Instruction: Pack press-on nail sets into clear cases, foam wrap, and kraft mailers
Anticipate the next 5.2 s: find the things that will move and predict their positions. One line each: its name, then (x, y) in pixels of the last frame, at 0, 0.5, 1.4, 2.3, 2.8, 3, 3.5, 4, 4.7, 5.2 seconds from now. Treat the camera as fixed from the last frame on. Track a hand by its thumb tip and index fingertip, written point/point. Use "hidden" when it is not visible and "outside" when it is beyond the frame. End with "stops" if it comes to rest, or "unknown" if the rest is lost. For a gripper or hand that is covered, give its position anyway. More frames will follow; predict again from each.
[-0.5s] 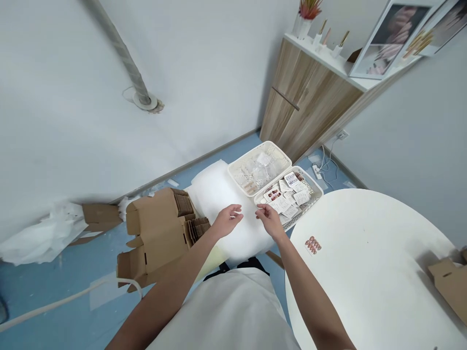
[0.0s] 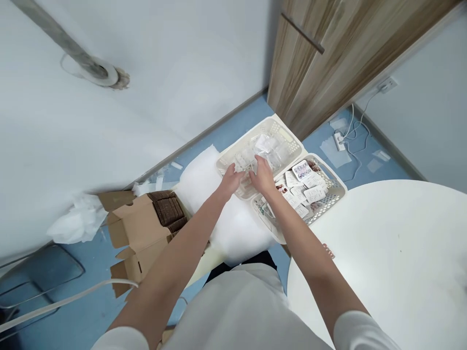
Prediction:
clear plastic hinged case: hidden (245, 165) (230, 329) outside outside outside outside outside outside outside
left hand: (244, 172)/(236, 164) (242, 165)/(238, 161) (222, 329)/(222, 304) outside outside outside outside outside outside outside
right hand: (251, 172)/(253, 155) (248, 167)/(252, 156) outside/(245, 337) outside outside outside outside outside outside outside

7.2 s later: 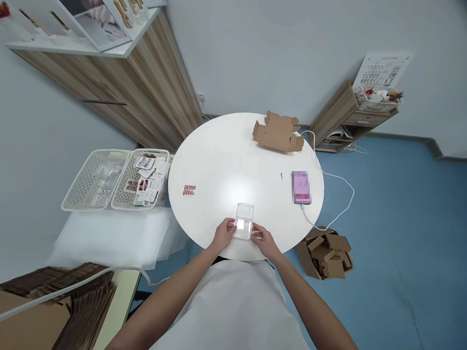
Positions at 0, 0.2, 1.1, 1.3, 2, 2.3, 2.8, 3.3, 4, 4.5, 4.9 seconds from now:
clear plastic hinged case: (243, 227) (244, 220) (244, 216) stops
card of reddish press-on nails: (189, 191) (189, 191) (189, 191) (189, 191) (189, 191) (191, 192) (193, 197) (239, 217) (244, 218) stops
left hand: (236, 227)/(235, 223) (237, 226)/(236, 217) (238, 230)/(236, 219) (231, 230)/(230, 218) (186, 200)/(184, 183) (186, 199)/(187, 185) (190, 206)/(189, 190) (235, 225)/(235, 207) (239, 227)/(241, 210) (240, 228)/(241, 210) (241, 224)/(238, 216)
right hand: (252, 238)/(251, 224) (251, 233)/(251, 219) (252, 226)/(251, 216) (252, 225)/(257, 215) (196, 199)/(201, 186) (197, 199)/(199, 186) (200, 204)/(200, 190) (245, 225)/(245, 208) (250, 227)/(249, 210) (252, 227)/(250, 208) (253, 227)/(254, 208)

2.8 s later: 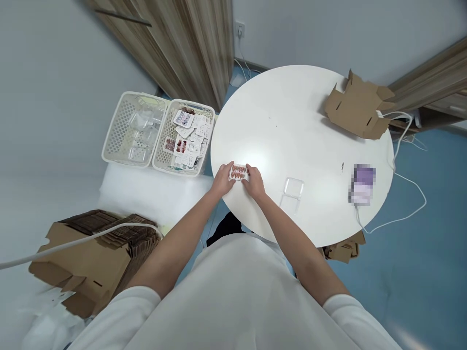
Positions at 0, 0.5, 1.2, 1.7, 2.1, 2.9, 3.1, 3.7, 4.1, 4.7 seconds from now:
clear plastic hinged case: (290, 201) (290, 201) (290, 201) (290, 201) (290, 201) (310, 222) stops
card of reddish press-on nails: (239, 172) (288, 205) (289, 205) (290, 205) (291, 205) (310, 225) stops
left hand: (234, 180)/(234, 163) (282, 212)/(285, 194) (283, 213)/(287, 196) (284, 214)/(287, 196) (288, 212)/(283, 202) (306, 225)/(301, 214) (306, 226)/(301, 216) (301, 223)/(300, 214) (303, 225)/(300, 218) (301, 229)/(296, 225)
right hand: (244, 180)/(246, 165) (292, 213)/(296, 197) (294, 214)/(295, 197) (295, 215)/(297, 196) (298, 216)/(302, 197) (324, 214)/(315, 208) (325, 216)/(319, 207) (320, 229)/(316, 213) (319, 230)/(317, 213) (317, 229)/(314, 218)

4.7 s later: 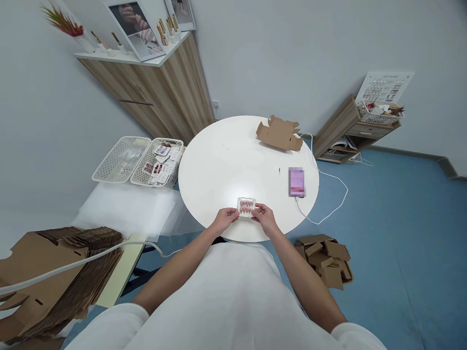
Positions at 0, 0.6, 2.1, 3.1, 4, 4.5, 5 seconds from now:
clear plastic hinged case: (247, 207) (235, 204) (194, 172) stops
card of reddish press-on nails: (247, 207) (235, 205) (193, 174) stops
left hand: (240, 214)/(241, 214) (227, 212)/(227, 202) (190, 181)/(188, 171) (191, 203)/(190, 197) (143, 239)/(145, 232) (130, 249)/(131, 243) (137, 227)/(137, 221)
right hand: (252, 211)/(253, 206) (240, 208)/(244, 202) (196, 180)/(203, 171) (212, 204)/(214, 196) (165, 230)/(168, 224) (141, 236)/(145, 229) (127, 207)/(132, 196)

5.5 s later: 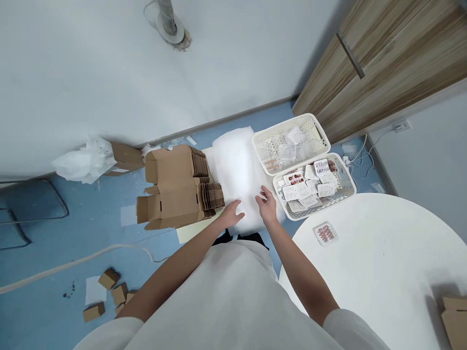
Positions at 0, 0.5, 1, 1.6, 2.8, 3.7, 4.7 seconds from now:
white foam wrap sheet: (241, 175) (241, 175) (238, 183) (241, 191) (243, 215) (334, 314) (329, 305)
left hand: (244, 215)/(242, 203) (243, 218)/(242, 205) (240, 220)/(240, 206) (231, 215)/(233, 223) (232, 243)/(235, 237) (311, 305)/(315, 292) (310, 321)/(319, 311)
right hand: (258, 197)/(262, 187) (251, 197)/(255, 189) (256, 195)/(261, 188) (262, 220)/(265, 214) (269, 264)/(269, 249) outside (322, 349)/(330, 337)

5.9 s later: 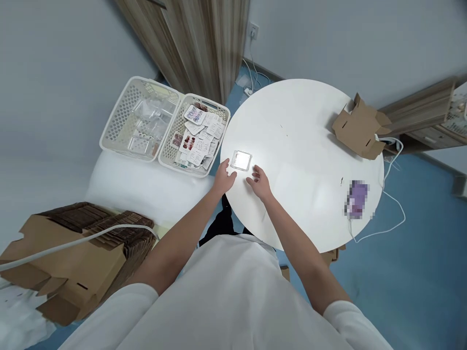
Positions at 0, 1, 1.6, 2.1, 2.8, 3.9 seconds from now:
clear plastic hinged case: (242, 160) (293, 208) (291, 212) (287, 216) stops
card of reddish press-on nails: hidden (292, 208) (290, 214) (288, 215) (285, 218) (285, 218)
left hand: (235, 173)/(229, 159) (283, 217)/(286, 208) (283, 225)/(286, 212) (276, 223)/(276, 225) (272, 230)/(269, 230) (277, 222)/(282, 224)
right hand: (248, 179)/(254, 166) (300, 222)/(299, 208) (298, 227)/(299, 214) (295, 227)/(291, 226) (285, 244)/(290, 235) (293, 228)/(285, 225)

